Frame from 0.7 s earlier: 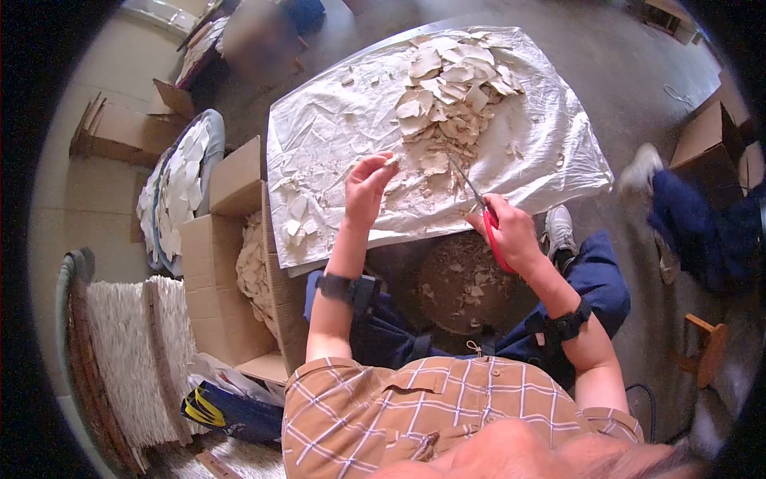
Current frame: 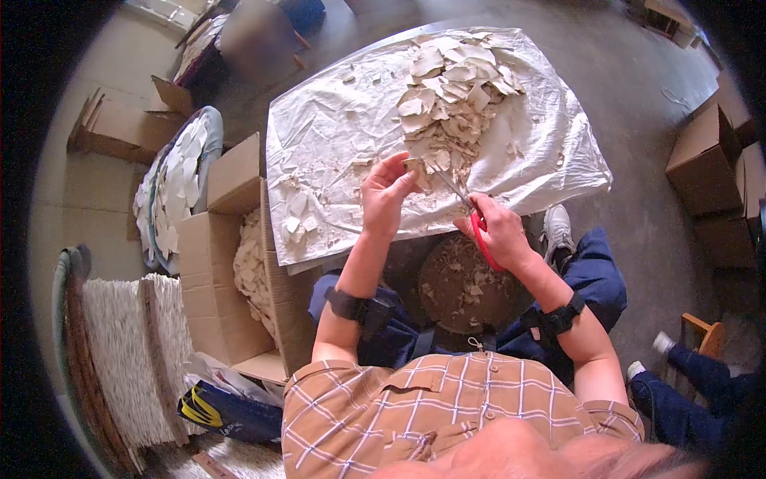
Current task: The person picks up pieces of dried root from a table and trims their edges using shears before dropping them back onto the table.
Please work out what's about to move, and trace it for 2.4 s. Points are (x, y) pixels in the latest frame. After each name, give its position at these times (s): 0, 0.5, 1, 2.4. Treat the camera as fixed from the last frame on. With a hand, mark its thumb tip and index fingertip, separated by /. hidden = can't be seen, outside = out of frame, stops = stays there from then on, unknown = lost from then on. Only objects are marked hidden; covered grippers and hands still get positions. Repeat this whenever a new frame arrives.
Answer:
small dried root slice: (415, 168) (416, 172) (427, 182) (416, 180)
left hand: (414, 174)/(407, 154) (405, 172)/(400, 163) (425, 182)/(419, 171) (415, 179)/(414, 179)
right hand: (459, 219)/(472, 199) (457, 223)/(471, 200) (452, 226)/(467, 204) (450, 233)/(465, 219)

